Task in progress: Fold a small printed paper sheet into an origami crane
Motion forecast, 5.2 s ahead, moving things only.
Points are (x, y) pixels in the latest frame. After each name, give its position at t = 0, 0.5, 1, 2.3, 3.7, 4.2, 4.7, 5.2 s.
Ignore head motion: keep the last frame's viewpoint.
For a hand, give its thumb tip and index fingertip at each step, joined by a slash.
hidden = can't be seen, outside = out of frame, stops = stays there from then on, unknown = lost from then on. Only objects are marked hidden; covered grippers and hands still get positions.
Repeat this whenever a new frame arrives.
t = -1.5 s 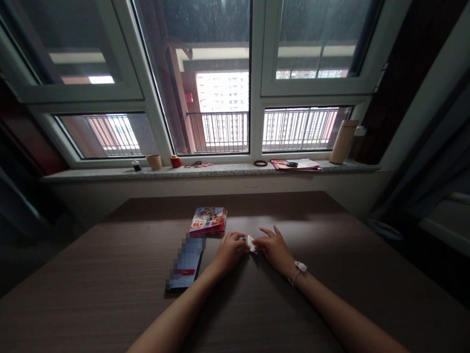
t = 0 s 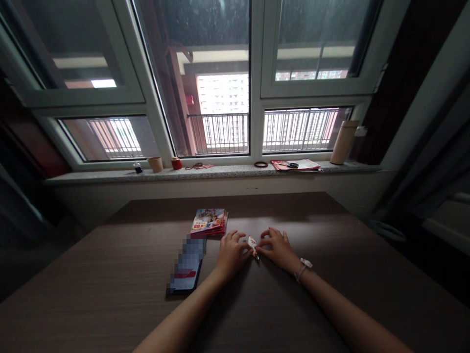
small folded printed paper: (253, 246) (254, 245) (253, 245) (253, 245) (253, 246) (253, 246) (256, 245) (260, 238)
left hand: (251, 251)/(251, 250) (252, 251)/(253, 250) (250, 252)/(252, 249) (249, 252)/(250, 248) (251, 253)/(250, 252) (249, 252)/(246, 238) stops
right hand: (257, 249)/(257, 249) (258, 251)/(258, 249) (258, 250)/(257, 248) (258, 252)/(255, 247) (259, 250)/(258, 240) (259, 251)/(256, 241) (261, 246)/(256, 238) (266, 240)/(260, 235)

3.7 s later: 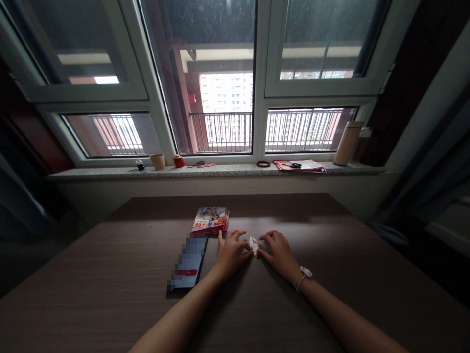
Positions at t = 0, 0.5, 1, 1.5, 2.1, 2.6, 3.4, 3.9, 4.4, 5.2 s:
small folded printed paper: (254, 245) (254, 245) (256, 245) (261, 237) (259, 238) (257, 240) (257, 246) stops
left hand: (251, 253)/(250, 251) (250, 251)/(247, 237) (250, 250)/(246, 234) (248, 249)/(246, 234) (249, 249)/(251, 238) (252, 252)/(256, 244) (255, 249)/(253, 243) (254, 249)/(253, 239) (254, 248)/(253, 243) (252, 249)/(254, 248)
right hand: (259, 250)/(258, 240) (259, 250)/(257, 241) (262, 246)/(257, 238) (267, 240)/(261, 235) (267, 242)/(262, 242) (263, 247)/(257, 244) stops

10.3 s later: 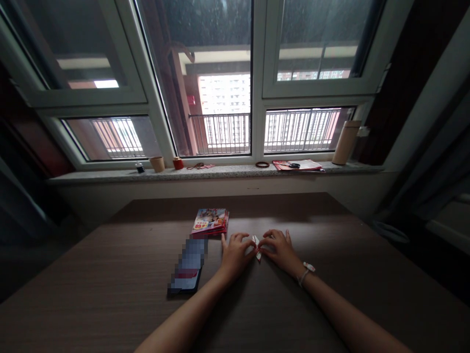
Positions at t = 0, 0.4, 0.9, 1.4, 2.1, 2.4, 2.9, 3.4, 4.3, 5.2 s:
left hand: (256, 251)/(256, 248) (257, 251)/(257, 250) (255, 251)/(256, 249) (256, 251)/(256, 248) (257, 251)/(257, 249) (257, 252)/(256, 250) (259, 258)/(256, 250) (257, 258)/(254, 240) (256, 257)/(254, 243) (252, 248)/(255, 237)
right hand: (261, 250)/(259, 248) (260, 250)/(258, 246) (260, 250)/(260, 248) (260, 249)/(261, 247) (260, 247)/(260, 246) (260, 246)/(261, 247) (260, 251)/(260, 248) (261, 250)/(260, 247) (260, 246)/(258, 236) (265, 237)/(263, 236)

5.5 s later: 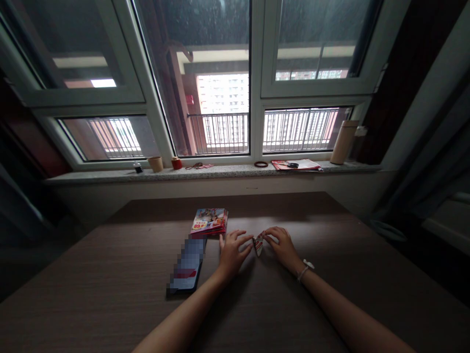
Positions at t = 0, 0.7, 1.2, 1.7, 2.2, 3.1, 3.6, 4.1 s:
left hand: (250, 246)/(253, 237) (252, 246)/(252, 247) (254, 245)/(255, 247) stops
right hand: (264, 235)/(262, 237) (261, 239)/(260, 238) (260, 240)/(260, 240) (257, 243)/(256, 243) stops

